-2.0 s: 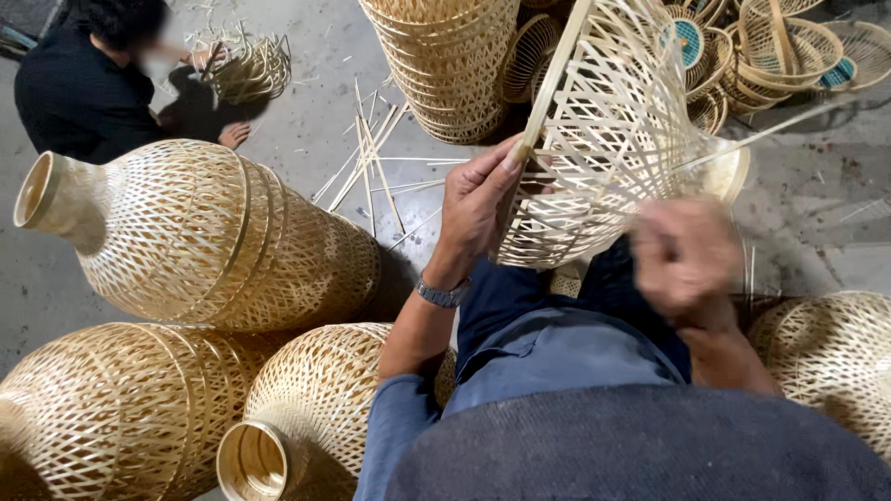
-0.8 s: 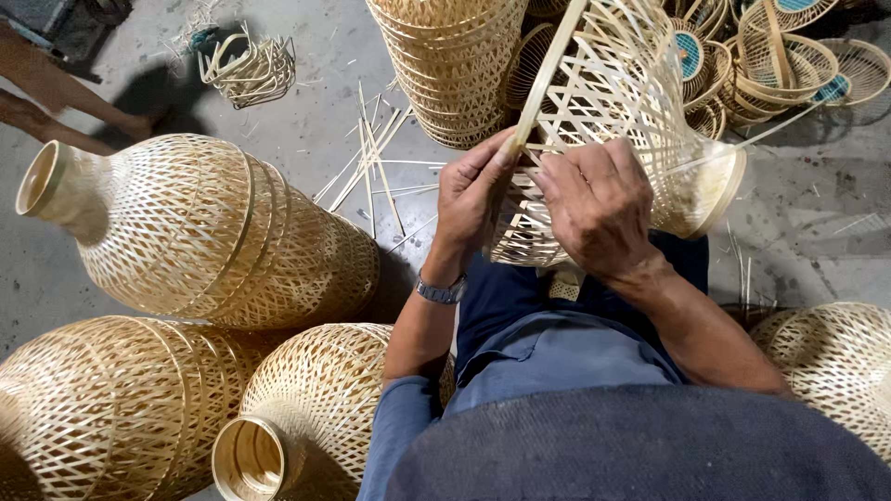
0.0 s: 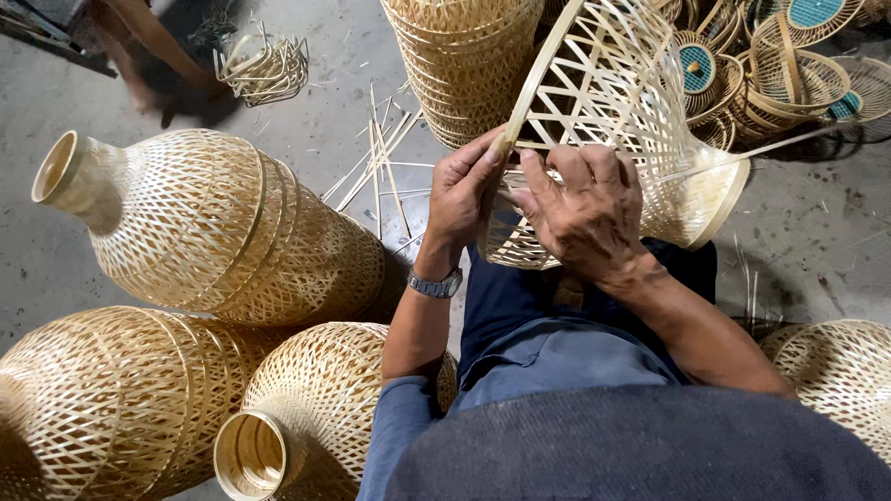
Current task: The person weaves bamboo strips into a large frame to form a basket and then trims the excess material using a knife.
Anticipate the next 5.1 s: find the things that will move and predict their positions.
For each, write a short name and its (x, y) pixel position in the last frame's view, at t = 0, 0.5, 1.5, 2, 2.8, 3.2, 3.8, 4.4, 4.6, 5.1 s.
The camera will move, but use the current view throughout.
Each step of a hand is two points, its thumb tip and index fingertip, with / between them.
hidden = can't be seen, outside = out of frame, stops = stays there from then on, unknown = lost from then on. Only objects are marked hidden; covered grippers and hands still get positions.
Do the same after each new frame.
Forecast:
unfinished open-weave bamboo basket: (613, 132) (612, 132) (610, 123) (606, 122) (600, 117) (593, 114) (568, 112) (545, 93) (574, 97) (595, 106)
left hand: (495, 152)/(509, 126) (508, 151)/(522, 124) (505, 151)/(517, 126) (503, 155)/(517, 127) (490, 157)/(503, 130) (488, 155)/(499, 128) (457, 141)/(469, 114) (481, 146)/(486, 117) (487, 145)/(496, 114) (458, 153)/(469, 119)
right hand: (516, 196)/(530, 154) (510, 192)/(529, 150) (520, 196)/(527, 159) (516, 196)/(526, 161) (514, 191)/(515, 162) (509, 186)/(509, 156) (445, 158)/(439, 113) (630, 133)/(657, 115) (680, 125)/(728, 90) (737, 140)/(729, 167)

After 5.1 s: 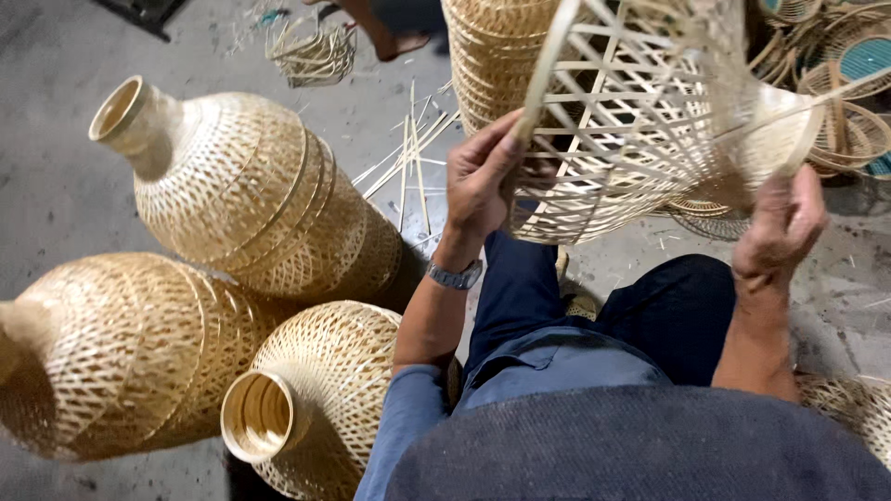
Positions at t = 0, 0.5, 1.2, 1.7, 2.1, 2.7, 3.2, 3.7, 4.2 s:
unfinished open-weave bamboo basket: (651, 118) (666, 128) (677, 133) (665, 109) (666, 107) (651, 122) (640, 115) (638, 110) (675, 131)
left hand: (511, 141)/(527, 110) (513, 133)/(521, 96) (565, 129)/(580, 112) (638, 159)/(649, 139) (634, 162)/(644, 146) (628, 172)/(640, 151) (624, 183)/(634, 159) (620, 176)/(630, 154) (597, 167)/(615, 144)
right hand: (786, 176)/(772, 202) (769, 195)/(781, 188) (777, 219)/(781, 214) (671, 196)/(689, 182) (661, 183)/(677, 174) (656, 177)/(667, 186) (640, 187)/(651, 192) (645, 185)/(650, 186) (642, 186)/(651, 194)

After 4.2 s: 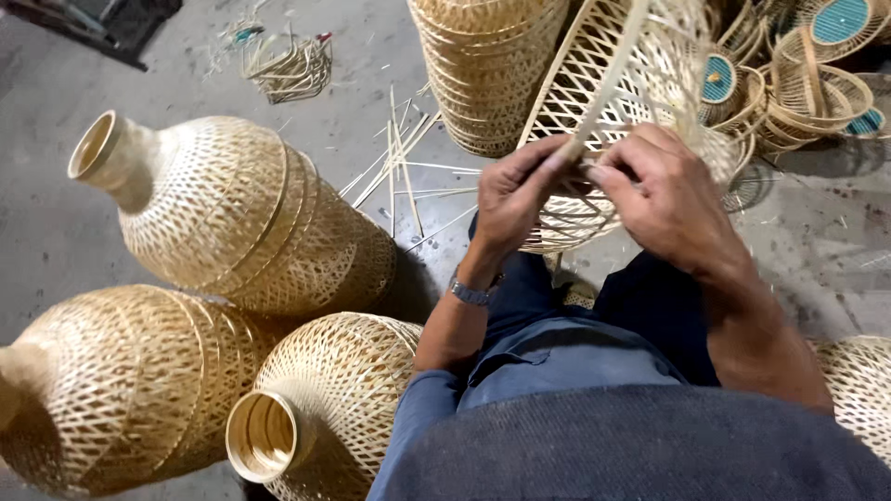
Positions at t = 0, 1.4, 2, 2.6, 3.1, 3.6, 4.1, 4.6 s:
unfinished open-weave bamboo basket: (626, 118) (615, 111) (623, 149) (610, 163) (633, 186) (631, 177) stops
left hand: (557, 161)/(571, 137) (546, 150)/(562, 129) (527, 143)/(551, 123) (522, 126)/(547, 118) (564, 141)/(584, 142) (570, 135)/(595, 124) stops
right hand: (603, 174)/(613, 182) (587, 185)/(602, 196) (577, 160)/(582, 159) (608, 193)/(606, 171) (574, 184)/(586, 155) (601, 175)/(602, 154) (593, 177)/(594, 158) (591, 177)/(591, 153)

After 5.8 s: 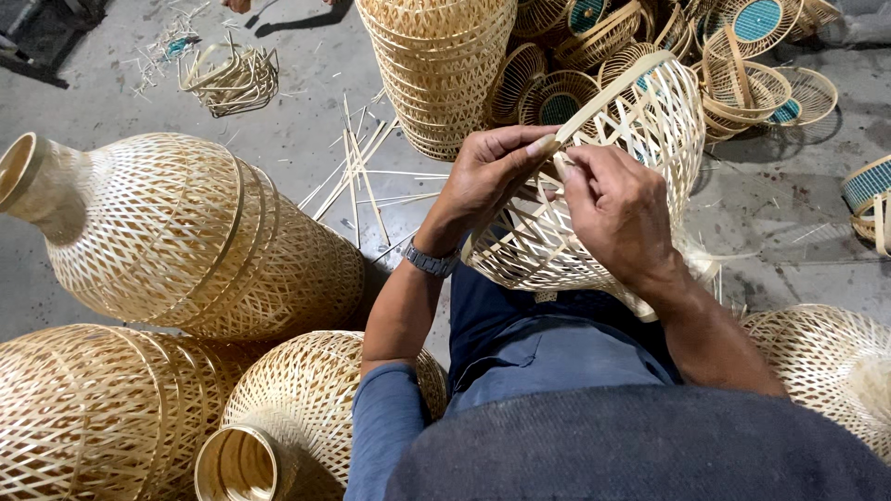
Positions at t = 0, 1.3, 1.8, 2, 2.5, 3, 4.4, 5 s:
right hand: (566, 168)/(566, 154) (567, 179)/(570, 158) (566, 187)/(582, 188) (568, 186)/(575, 187) (569, 182)/(574, 185) (564, 188)/(572, 188) (563, 169)/(578, 186) (567, 168)/(569, 168)

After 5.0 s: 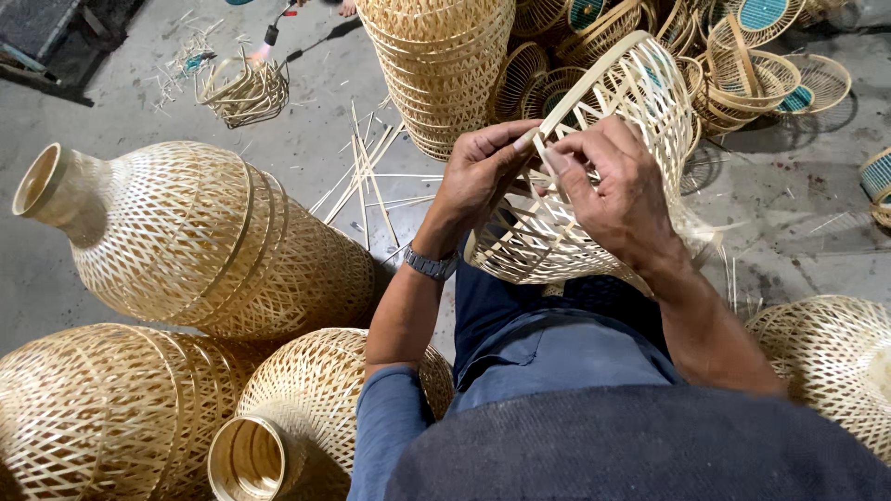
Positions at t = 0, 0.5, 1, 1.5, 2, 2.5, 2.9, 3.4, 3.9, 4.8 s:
unfinished open-weave bamboo basket: (592, 164) (592, 165) (596, 167) (598, 167) (584, 156) stops
left hand: (525, 142)/(542, 120) (527, 147)/(545, 127) (530, 153)/(546, 132) (528, 150)/(544, 128) (510, 128)/(528, 111) (500, 126)/(518, 118) (500, 126)/(518, 121) (499, 122)/(517, 117) stops
right hand: (561, 152)/(564, 153) (558, 176)/(555, 147) (551, 177)/(557, 156) (549, 176)/(556, 160) (526, 171)/(534, 136) (539, 175)/(529, 156) (533, 174)/(529, 157) (525, 173)/(526, 154) (528, 170)/(525, 150) (531, 167)/(525, 147)

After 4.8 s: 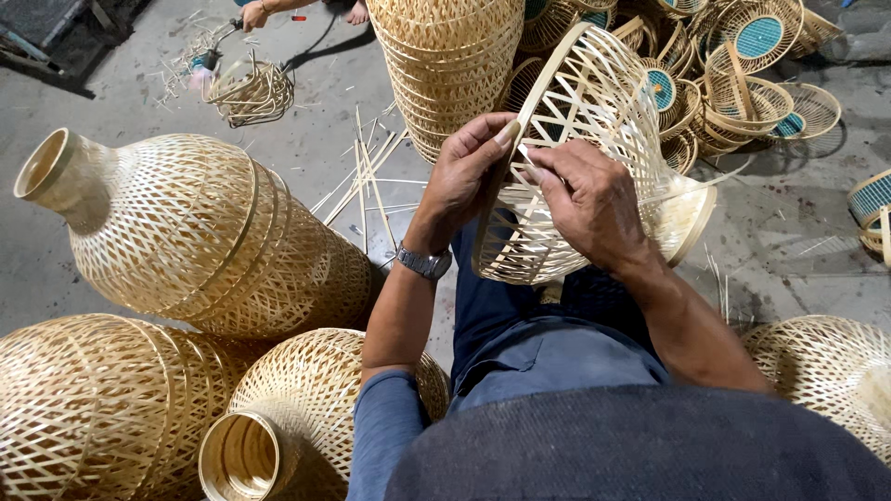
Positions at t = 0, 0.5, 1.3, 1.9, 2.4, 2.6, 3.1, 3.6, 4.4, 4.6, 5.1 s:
unfinished open-weave bamboo basket: (585, 160) (586, 161) (586, 163) (586, 180) (582, 172) (585, 169) (589, 180) (589, 186) (595, 206) (593, 220) (470, 128)
left hand: (504, 130)/(521, 120) (505, 132)/(523, 119) (509, 142)/(529, 123) (520, 138)/(540, 121) (517, 139)/(533, 119) (518, 140)/(534, 117) (521, 148)/(542, 116) (542, 166)/(530, 95) (557, 168)/(561, 131) (550, 173)/(554, 165) (390, 131)/(385, 117)
right hand: (535, 173)/(530, 153) (539, 170)/(532, 156) (550, 167)/(543, 169) (541, 156)/(554, 144) (560, 147)/(568, 146) (556, 152)/(554, 142) (547, 142)/(551, 135) (545, 149)/(546, 138) (559, 166)/(561, 144) (564, 167)/(568, 151) (732, 146)/(730, 152)

